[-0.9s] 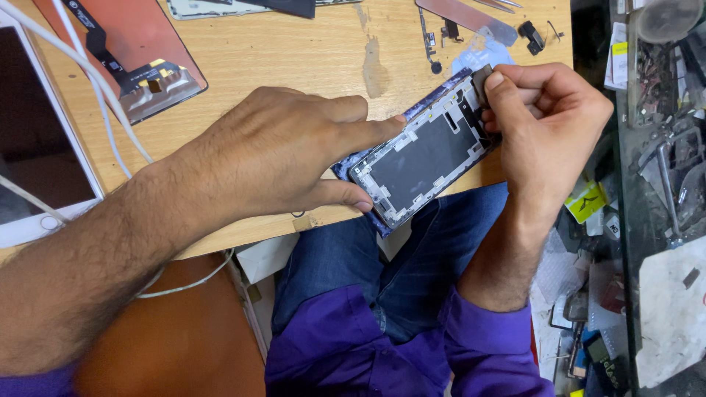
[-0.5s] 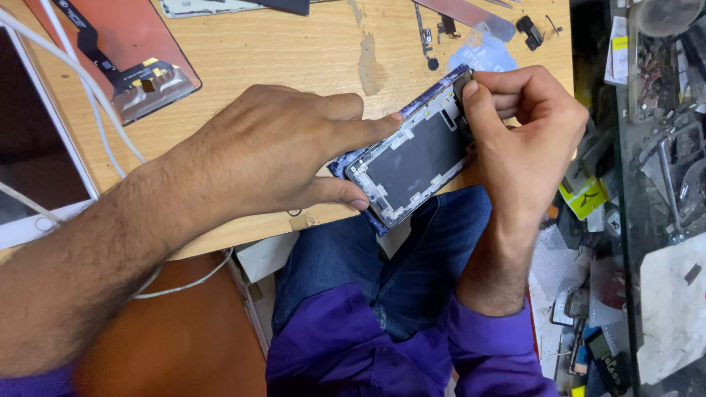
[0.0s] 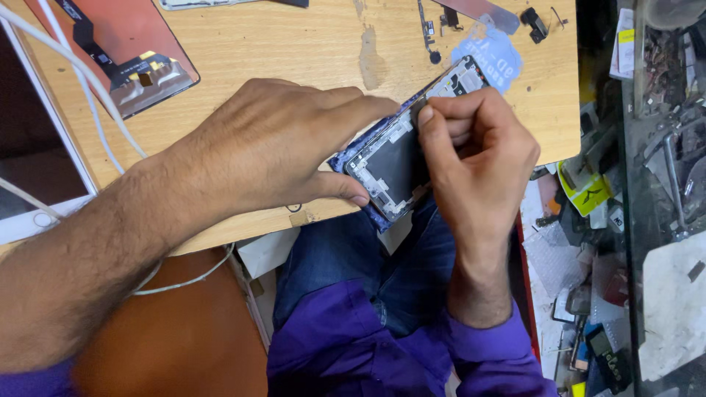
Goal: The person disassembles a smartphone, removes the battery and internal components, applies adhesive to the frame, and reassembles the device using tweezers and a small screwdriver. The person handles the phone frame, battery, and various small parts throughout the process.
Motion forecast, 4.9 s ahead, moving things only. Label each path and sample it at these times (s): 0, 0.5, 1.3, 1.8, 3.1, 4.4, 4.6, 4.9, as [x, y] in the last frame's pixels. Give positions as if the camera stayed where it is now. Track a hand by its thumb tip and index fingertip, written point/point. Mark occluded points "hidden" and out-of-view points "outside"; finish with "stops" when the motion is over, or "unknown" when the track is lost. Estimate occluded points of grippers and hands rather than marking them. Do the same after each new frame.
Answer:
smartphone frame with blue backing: [408, 143] [427, 135] [430, 130] [423, 139] [416, 135] [389, 137] stops
small dark gray scraper piece: [419, 112] [402, 127] [361, 160] [451, 135] [494, 142] [352, 93] [357, 85] [355, 87]
left hand: [368, 208]/[400, 111] [368, 202]/[371, 112] [357, 201]/[377, 116] [361, 206]/[384, 117] [335, 180]/[338, 55] [339, 180]/[321, 62] [338, 180]/[319, 59] [339, 180]/[320, 56]
right hand: [435, 101]/[443, 103] [417, 121]/[425, 121] [373, 164]/[380, 158] [466, 136]/[478, 122] [503, 134]/[516, 127] [361, 88]/[365, 74] [370, 85]/[374, 71] [366, 82]/[370, 68]

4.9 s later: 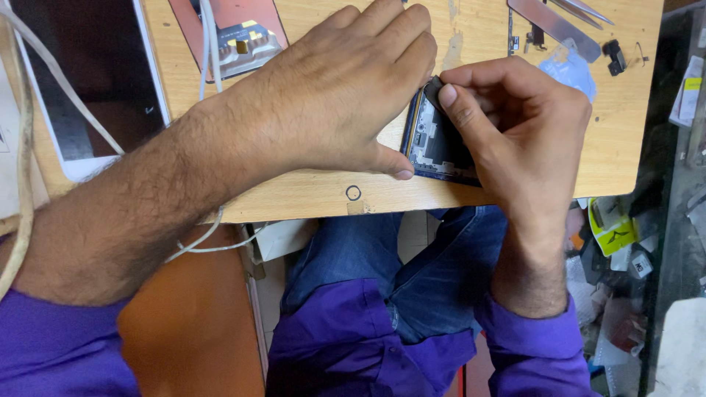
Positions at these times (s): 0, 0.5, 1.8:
smartphone frame with blue backing: [457, 142] [461, 142] [486, 130]
small dark gray scraper piece: [434, 90] [435, 109] [419, 146]
left hand: [397, 178]/[407, 56] [391, 176]/[407, 66] [393, 168]/[428, 63]
right hand: [446, 87]/[453, 75] [449, 106]/[452, 93] [434, 147]/[434, 131]

